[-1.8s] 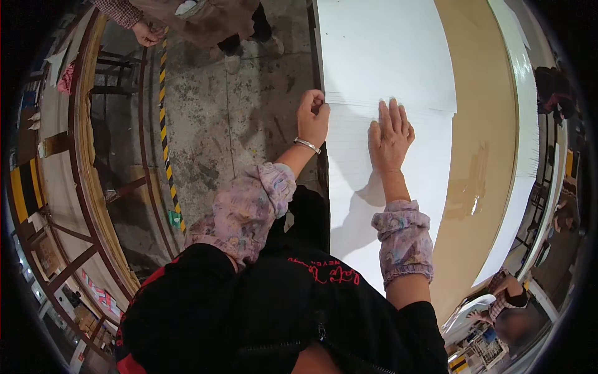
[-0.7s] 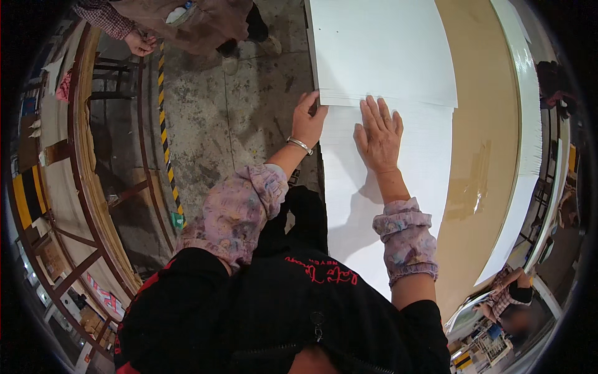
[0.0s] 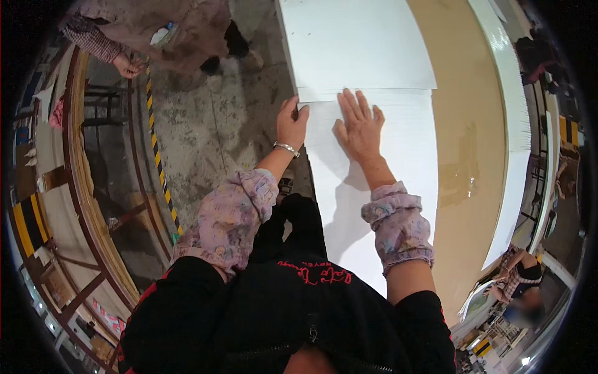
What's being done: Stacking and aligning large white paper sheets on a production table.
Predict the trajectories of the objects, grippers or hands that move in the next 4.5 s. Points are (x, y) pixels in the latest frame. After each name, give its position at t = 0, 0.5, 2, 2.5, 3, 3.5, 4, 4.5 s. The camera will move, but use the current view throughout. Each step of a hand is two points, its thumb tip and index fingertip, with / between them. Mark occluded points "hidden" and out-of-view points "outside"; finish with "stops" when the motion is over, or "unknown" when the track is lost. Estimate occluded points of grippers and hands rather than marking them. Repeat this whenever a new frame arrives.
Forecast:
fanned stack of large white paper sheets: (366, 98) (366, 92) stops
left hand: (307, 108)/(303, 98) (305, 99)/(298, 101) (302, 97)/(293, 97) (303, 99)/(295, 97) (300, 100)/(295, 96) (302, 101)/(295, 98) (303, 99)/(297, 96) (308, 102)/(300, 93)
right hand: (342, 121)/(344, 97) (362, 109)/(370, 90) (399, 97)/(410, 85) (360, 102)/(368, 85) (313, 94)/(320, 70) (332, 95)/(343, 75) (333, 93)/(345, 70) (337, 100)/(348, 81)

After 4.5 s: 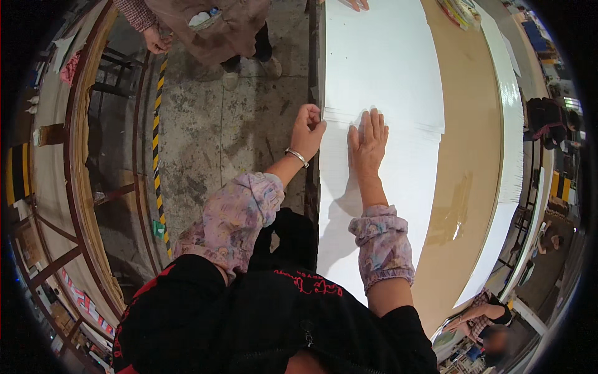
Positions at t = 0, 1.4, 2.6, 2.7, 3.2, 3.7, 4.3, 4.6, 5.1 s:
left hand: (327, 124)/(321, 114) (335, 97)/(335, 101) (329, 117)/(318, 121) (330, 119)/(320, 122) (329, 125)/(315, 114) (330, 125)/(318, 112) (334, 121)/(318, 112) (334, 114)/(318, 112) (329, 114)/(313, 109)
right hand: (354, 128)/(368, 113) (426, 136)/(418, 136) (432, 137)/(432, 143) (432, 138)/(433, 142) (372, 141)/(383, 126) (372, 141)/(384, 123) (366, 136)/(378, 117) stops

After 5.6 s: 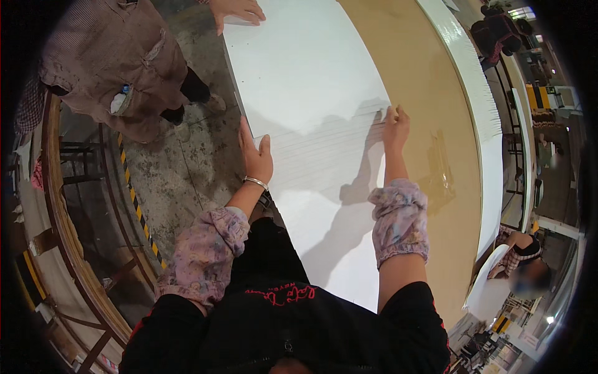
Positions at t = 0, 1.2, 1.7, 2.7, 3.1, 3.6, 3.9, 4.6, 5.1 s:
fanned stack of large white paper sheets: (322, 126) (319, 132) (322, 134) (325, 131) (325, 133) (322, 132) (321, 131) (313, 134) (313, 135)

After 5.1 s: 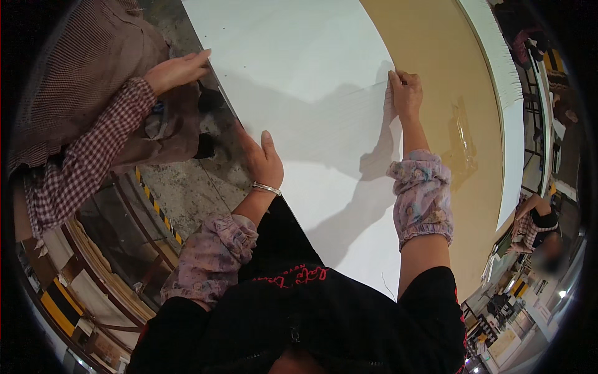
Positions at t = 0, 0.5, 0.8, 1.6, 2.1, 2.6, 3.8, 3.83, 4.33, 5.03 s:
fanned stack of large white paper sheets: (316, 112) (317, 114) (320, 120) (339, 129) (362, 143) (355, 152) (387, 263) (390, 263) (391, 267) (390, 280)
left hand: (265, 133)/(237, 122) (268, 137)/(238, 124) (272, 137)/(242, 124) (269, 187)/(258, 166) (294, 167)/(269, 153) (279, 160)/(253, 148) (422, 259)/(437, 247) (424, 257)/(440, 245) (432, 250)/(439, 239) (431, 268)/(438, 260)
right hand: (391, 74)/(396, 71) (390, 76)/(394, 72) (391, 80)/(397, 75) (435, 252)/(438, 250) (434, 177)/(445, 171) (415, 152)/(428, 147) (354, 300)/(340, 289) (354, 300)/(341, 289) (356, 297)/(348, 286) (363, 308)/(352, 295)

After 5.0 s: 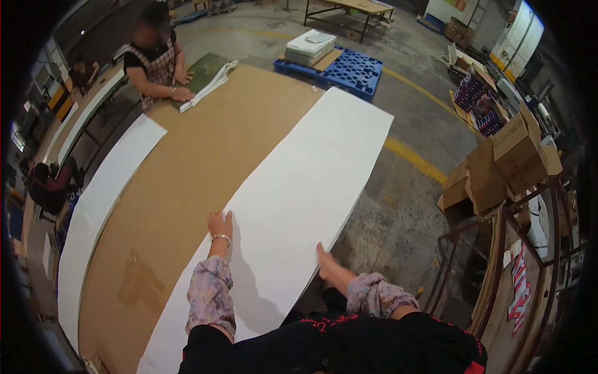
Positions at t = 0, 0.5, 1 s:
fanned stack of large white paper sheets: (266, 248) (278, 231) (283, 220)
left hand: (228, 216)/(218, 213) (230, 206)/(226, 208) (247, 194)/(240, 194)
right hand: (317, 244)/(316, 254) (325, 238)/(327, 251) (336, 220)/(330, 233)

